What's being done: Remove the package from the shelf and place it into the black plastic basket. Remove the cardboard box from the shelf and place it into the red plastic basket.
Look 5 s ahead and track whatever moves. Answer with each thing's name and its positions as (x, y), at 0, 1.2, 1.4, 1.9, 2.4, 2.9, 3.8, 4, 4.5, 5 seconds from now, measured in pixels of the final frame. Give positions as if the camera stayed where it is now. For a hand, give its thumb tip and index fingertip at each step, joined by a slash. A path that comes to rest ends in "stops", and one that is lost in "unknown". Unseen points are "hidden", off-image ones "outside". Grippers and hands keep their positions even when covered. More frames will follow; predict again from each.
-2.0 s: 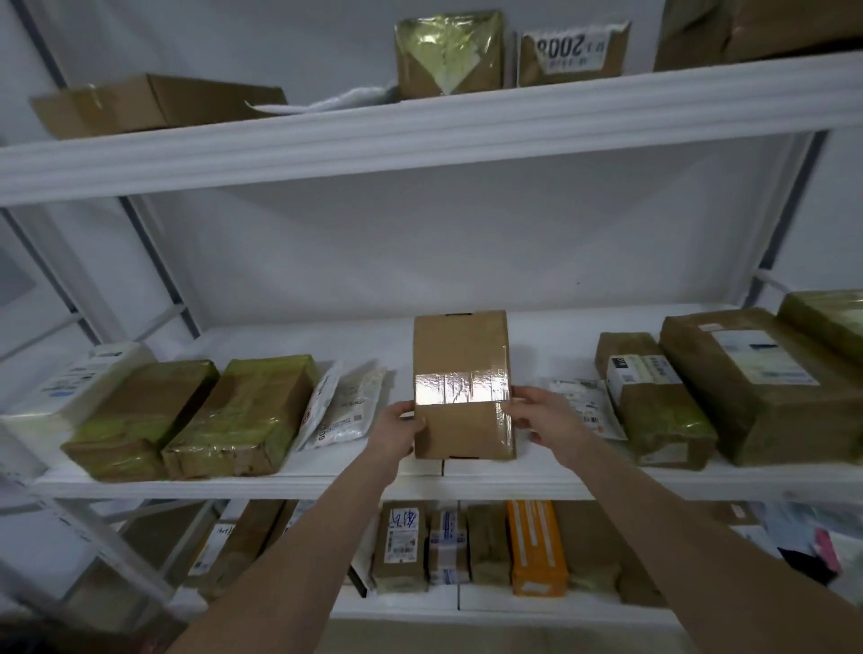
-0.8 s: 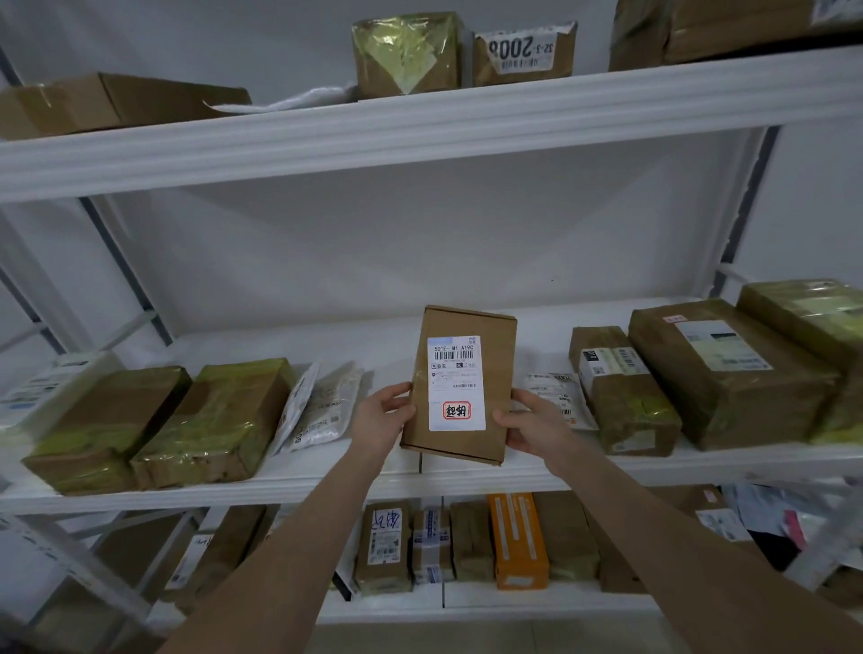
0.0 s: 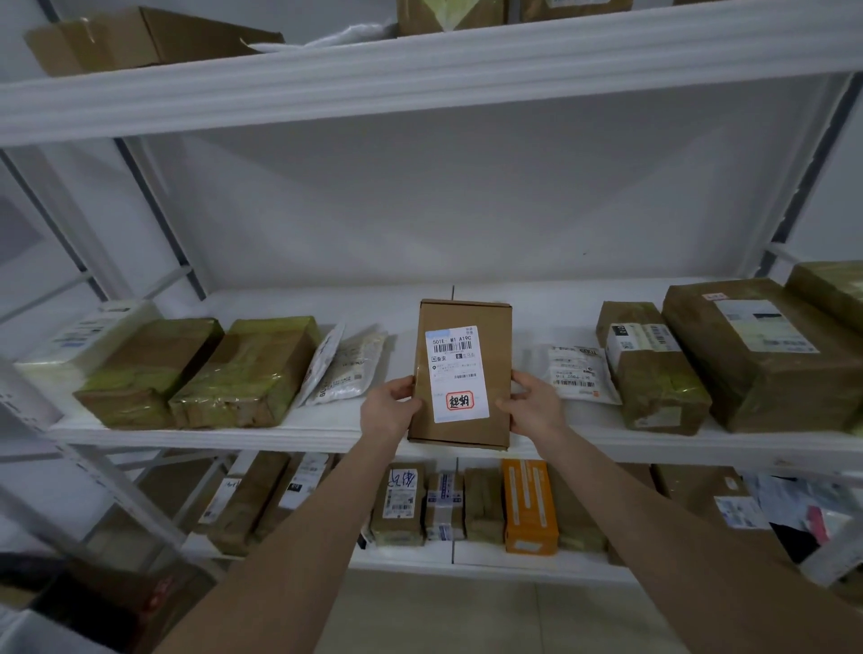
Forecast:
flat brown cardboard box with white label: (461, 373) (235, 526) (130, 574) outside outside outside stops
left hand: (418, 404)/(413, 380) (173, 584)/(170, 566) (41, 646)/(37, 637) outside outside outside outside (13, 542)/(33, 498) (230, 471)/(248, 428) (331, 381)/(313, 339)
right hand: (492, 403)/(500, 370) (266, 528)/(269, 510) (150, 577)/(159, 554) outside outside outside outside (33, 526)/(65, 492) (273, 481)/(294, 446) (348, 378)/(387, 362)

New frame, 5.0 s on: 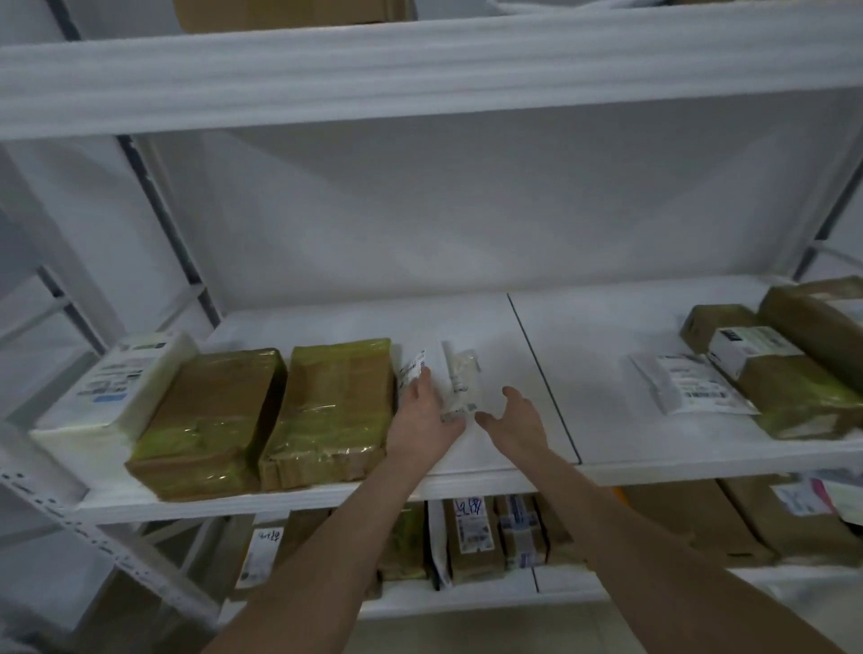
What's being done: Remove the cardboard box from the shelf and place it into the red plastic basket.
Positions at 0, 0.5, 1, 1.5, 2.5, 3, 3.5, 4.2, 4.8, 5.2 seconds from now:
white plastic mailer with red stamp: (411, 376) (444, 368) (496, 411) (504, 412) (496, 412) (485, 448) (401, 551) outside outside outside
cream plastic mailer with blue-marked label: (465, 380) (501, 399) (579, 416) (593, 360) (604, 385) stops
left hand: (461, 414)/(423, 366) (471, 380)/(465, 383) (555, 439)/(548, 441) (568, 400)/(553, 388) (492, 442)/(470, 427) (484, 479)/(471, 473) (400, 626)/(395, 609) outside outside outside
right hand: (476, 408)/(506, 385) (543, 384)/(537, 395) (616, 429)/(633, 429) (652, 387)/(648, 387) (550, 431)/(551, 408) (545, 451)/(546, 453) (466, 555)/(460, 547) outside outside outside

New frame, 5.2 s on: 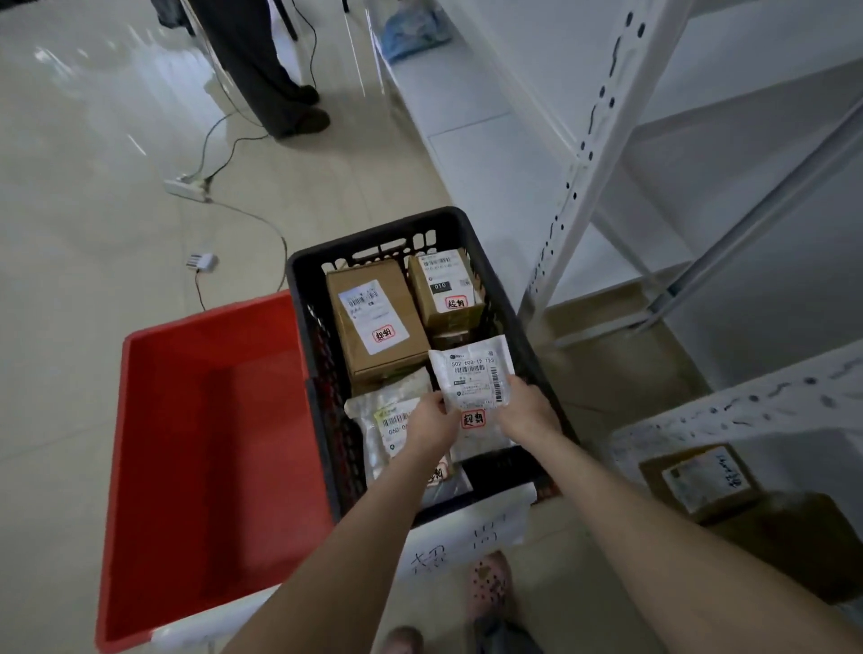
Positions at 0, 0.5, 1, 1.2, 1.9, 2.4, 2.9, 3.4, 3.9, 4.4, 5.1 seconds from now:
left hand: (456, 409)/(458, 401) (461, 432)/(465, 377) (672, 625)/(719, 543) outside unknown
right hand: (490, 409)/(494, 382) (516, 429)/(541, 389) outside outside unknown

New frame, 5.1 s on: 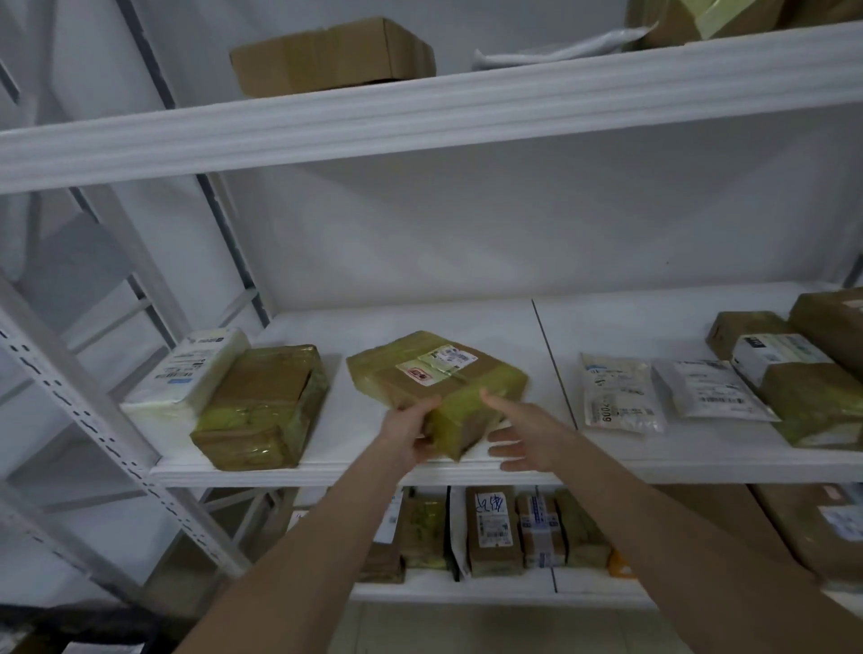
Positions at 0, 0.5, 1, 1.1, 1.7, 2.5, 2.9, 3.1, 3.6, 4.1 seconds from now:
wide cardboard box wrapped in yellow tape: (437, 387) (459, 407) (454, 417) (451, 419) (282, 620) outside outside outside outside outside
left hand: (447, 402)/(435, 405) (397, 405)/(363, 394) (389, 425)/(387, 419) (383, 433)/(373, 423) outside/(185, 653) outside outside outside outside outside
right hand: (472, 397)/(488, 418) (512, 423)/(511, 402) (503, 432)/(514, 399) (500, 431)/(513, 393) (337, 563)/(360, 504) outside outside outside outside outside

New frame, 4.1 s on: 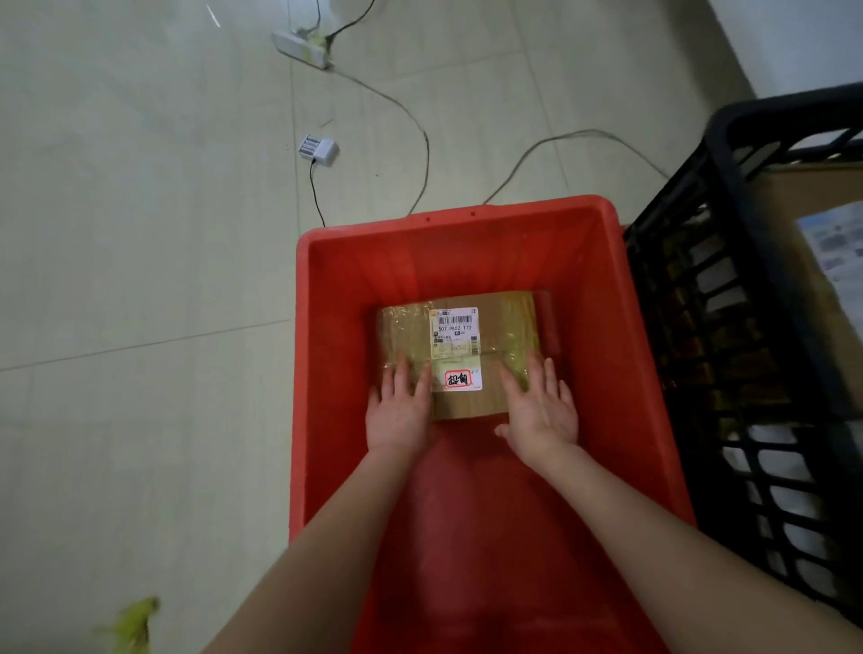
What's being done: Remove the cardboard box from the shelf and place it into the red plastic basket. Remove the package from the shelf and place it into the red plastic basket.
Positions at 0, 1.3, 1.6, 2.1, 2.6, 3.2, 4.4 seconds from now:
wide cardboard box wrapped in yellow tape: (458, 355) (534, 409) stops

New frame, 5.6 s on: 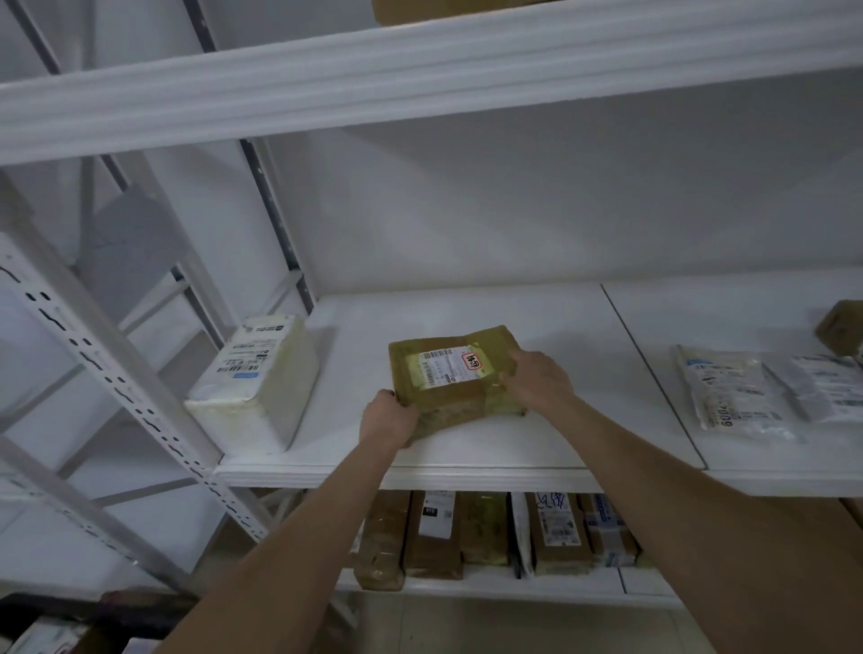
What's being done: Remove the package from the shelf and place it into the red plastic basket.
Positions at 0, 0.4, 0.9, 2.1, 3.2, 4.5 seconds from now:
narrower brown package wrapped in yellow tape: (456, 379) (440, 381) (454, 393) (374, 499) outside outside
left hand: (414, 406)/(396, 403) (424, 395)/(408, 393) (432, 409)/(426, 387) (369, 544)/(325, 482) outside outside
right hand: (500, 371)/(506, 356) (475, 373)/(483, 352) (462, 407)/(482, 381) (394, 552)/(406, 461) outside outside

